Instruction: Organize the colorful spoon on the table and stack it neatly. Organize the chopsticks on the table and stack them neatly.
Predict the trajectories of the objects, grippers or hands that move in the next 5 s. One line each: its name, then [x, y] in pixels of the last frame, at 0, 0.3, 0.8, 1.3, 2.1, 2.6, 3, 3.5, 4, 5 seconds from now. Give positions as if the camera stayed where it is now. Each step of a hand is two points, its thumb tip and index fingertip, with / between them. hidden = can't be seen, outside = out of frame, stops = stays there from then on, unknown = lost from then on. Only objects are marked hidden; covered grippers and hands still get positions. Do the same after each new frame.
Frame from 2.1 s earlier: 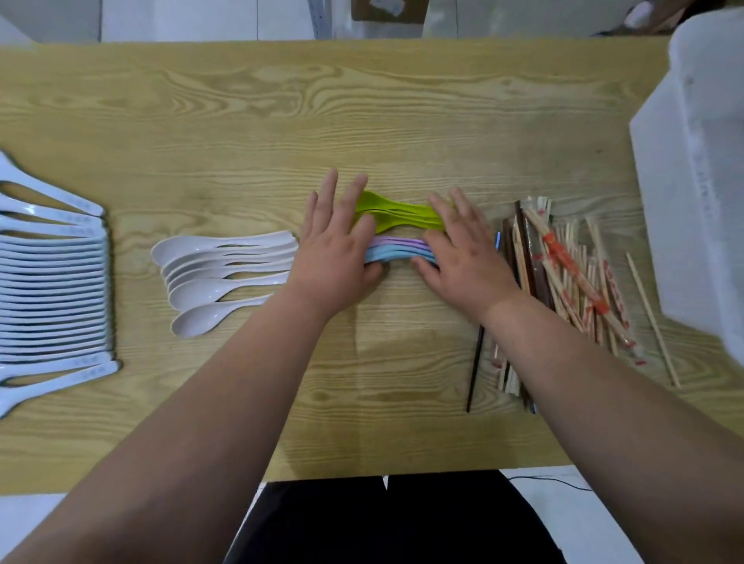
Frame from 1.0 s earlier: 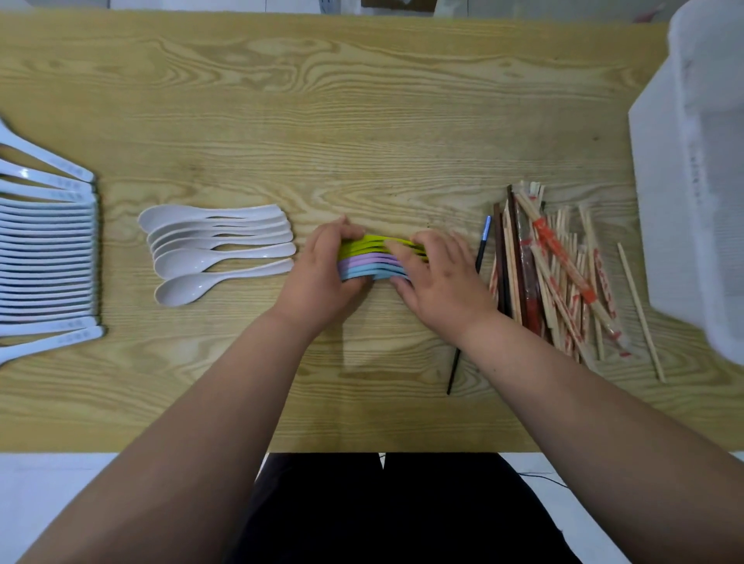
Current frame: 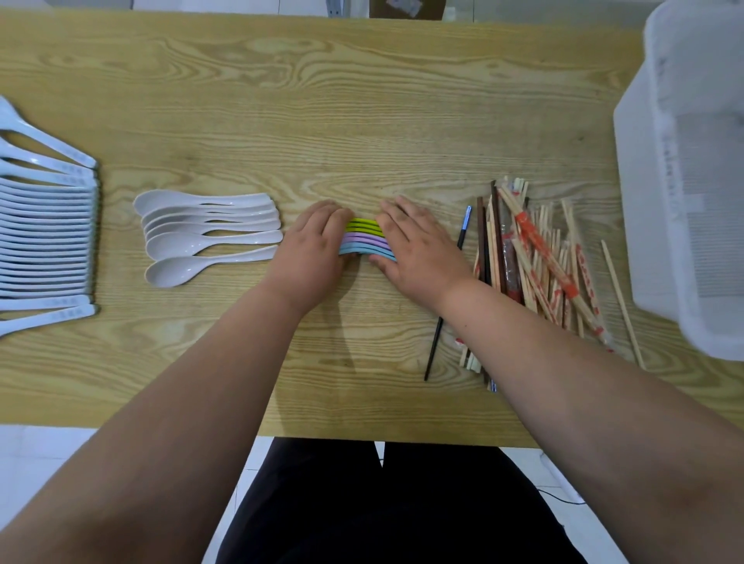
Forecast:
stack of white spoons: [209, 233] [209, 233] [209, 233] [209, 233] [206, 228] [202, 226] [203, 230] [204, 230] [205, 233] [186, 232]
left hand: [335, 249]/[337, 217] [339, 247]/[338, 214] [344, 241]/[337, 205] [348, 249]/[334, 195] [198, 265]/[170, 208] [187, 242]/[174, 206] [177, 234]/[173, 197] [170, 233]/[174, 201] [172, 243]/[174, 201] [493, 322]/[492, 283]
right hand: [370, 253]/[382, 211] [368, 246]/[380, 203] [367, 240]/[381, 193] [368, 254]/[376, 197] [236, 259]/[230, 205] [211, 242]/[219, 205] [199, 242]/[210, 200] [201, 244]/[211, 198] [220, 263]/[219, 220] [540, 320]/[582, 260]

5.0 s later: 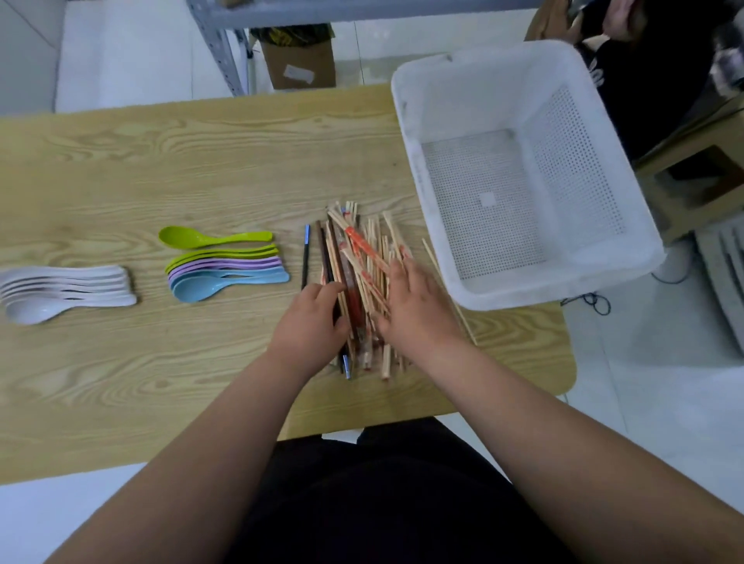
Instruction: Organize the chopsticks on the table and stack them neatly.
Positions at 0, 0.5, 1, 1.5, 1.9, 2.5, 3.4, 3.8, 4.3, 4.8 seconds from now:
bundle of wrapped wooden chopsticks: [366, 250] [363, 258] [383, 258] [243, 288] [266, 313] [295, 317] [292, 333] [290, 344] [284, 361] [292, 344]
few wrapped wooden chopsticks: hidden hidden hidden [372, 308] [372, 308] [393, 299] [400, 317] [306, 338] hidden hidden
left hand: [339, 319]/[337, 287] [335, 346]/[337, 296] [323, 330]/[326, 288] [241, 253]/[234, 249] [269, 285]/[257, 289] [309, 313]/[308, 316] [304, 326]/[305, 323] [299, 332]/[309, 327] [294, 339]/[304, 329] [310, 342]/[320, 326]
right hand: [374, 310]/[396, 256] [378, 302]/[393, 278] [386, 280]/[392, 273] [282, 330]/[279, 359] [319, 311]/[293, 335] [377, 310]/[412, 279] [389, 311]/[390, 309] [303, 326]/[290, 326] [301, 320]/[256, 336] [306, 322]/[274, 334]

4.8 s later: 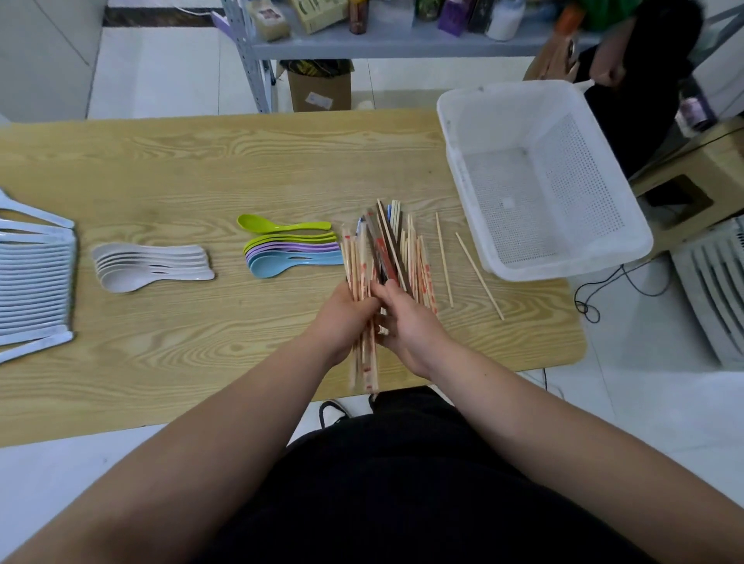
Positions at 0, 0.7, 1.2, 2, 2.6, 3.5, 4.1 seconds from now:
bundle of wrapped wooden chopsticks: [363, 306] [339, 305] [340, 306] [365, 296] [347, 304] [332, 310] [347, 304]
few wrapped wooden chopsticks: [421, 265] [419, 276] [420, 278] [395, 282] hidden hidden hidden
left hand: [378, 303]/[384, 293] [351, 309]/[347, 298] [353, 310]/[350, 300] [381, 291]/[390, 282] [367, 320]/[360, 306] [358, 308]/[339, 300] [368, 302]/[353, 290]
right hand: [380, 284]/[357, 292] [410, 277]/[429, 259] [410, 281]/[427, 273] [385, 280]/[385, 280] [356, 251]/[371, 232] [415, 268]/[417, 259] [402, 266]/[411, 260]

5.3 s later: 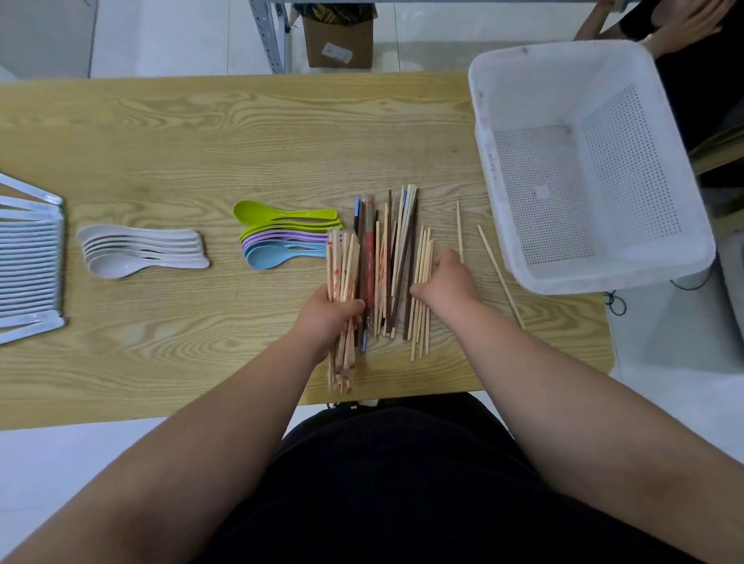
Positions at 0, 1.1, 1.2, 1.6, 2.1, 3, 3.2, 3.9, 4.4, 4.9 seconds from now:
bundle of wrapped wooden chopsticks: [343, 307] [329, 320] [342, 320] [351, 318] [345, 330] [327, 318] [321, 320] [334, 312] [345, 308] [334, 309]
few bare wooden chopsticks: [421, 293] [438, 307] [420, 303] [378, 297] hidden hidden hidden hidden hidden hidden
single light wooden chopstick: [501, 277] [501, 277] [501, 277] [501, 277] [501, 277] [501, 277] [501, 277] [443, 285] [382, 340] hidden
left hand: [361, 305]/[352, 294] [348, 318]/[339, 306] [361, 321]/[355, 309] [388, 325]/[375, 292] [367, 341]/[362, 310] [346, 329]/[333, 305] [343, 324]/[328, 305] [359, 311]/[340, 296] [368, 305]/[360, 294] [363, 309]/[350, 300]
right hand: [412, 286]/[437, 261] [435, 297]/[439, 294] [411, 290]/[415, 288] [361, 289]/[364, 282] [324, 229]/[360, 175] [403, 277]/[422, 247] [451, 295]/[477, 260] [442, 301]/[446, 298] [376, 340]/[379, 330] [357, 323]/[356, 319]

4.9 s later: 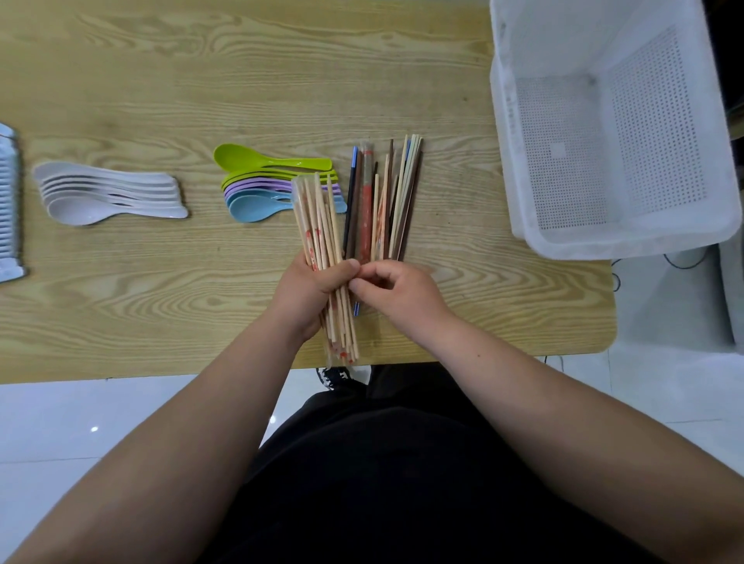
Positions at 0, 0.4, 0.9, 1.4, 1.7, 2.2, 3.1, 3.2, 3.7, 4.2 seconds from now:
bundle of wrapped wooden chopsticks: [327, 267] [316, 263] [332, 255] [329, 254] [328, 255] [329, 256] [322, 255] [322, 256] [321, 255] [340, 246]
few wrapped wooden chopsticks: [381, 212] [381, 212] [381, 212] [381, 212] [381, 212] [379, 221] [371, 224] [369, 226] [378, 224] [352, 230]
long pale chopsticks: [405, 198] [405, 205] [412, 208] [412, 208] [397, 182] stops
dark brown chopsticks: [409, 212] [408, 218] [434, 215] stops
left hand: [359, 268]/[344, 258] [341, 262]/[324, 246] [354, 255]/[339, 240] [351, 256]/[340, 242] [352, 256]/[342, 243] [353, 256]/[339, 241] [347, 261]/[342, 246] [347, 262]/[342, 246] [348, 255]/[339, 245] [362, 241]/[359, 234]
right hand: [352, 284]/[351, 279] [386, 256]/[394, 234] [428, 243]/[438, 230] [432, 232]/[439, 241] [384, 228]/[392, 228] [374, 235]/[393, 223] [367, 232]/[379, 231] [361, 232]/[374, 229] [379, 231]/[379, 235] [358, 250]/[349, 244]

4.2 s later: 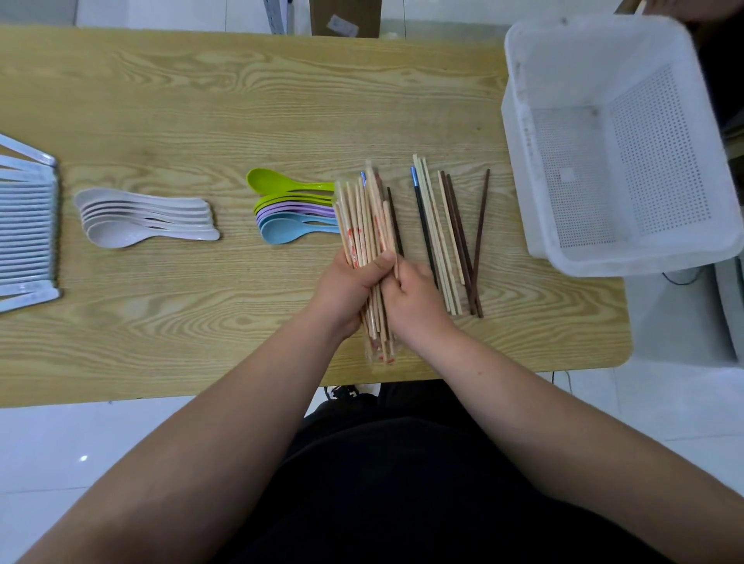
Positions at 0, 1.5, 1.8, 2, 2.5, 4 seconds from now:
bundle of wrapped wooden chopsticks: [369, 265] [351, 263] [357, 253] [353, 239] [358, 264] [362, 267]
dark brown chopsticks: [462, 244] [462, 244] [462, 244] [462, 244] [461, 233] [469, 217]
right hand: [387, 269]/[376, 264] [327, 258]/[336, 207] [340, 252]/[353, 203] [371, 239]/[390, 175] [458, 260]/[462, 256] [430, 264]/[441, 251]

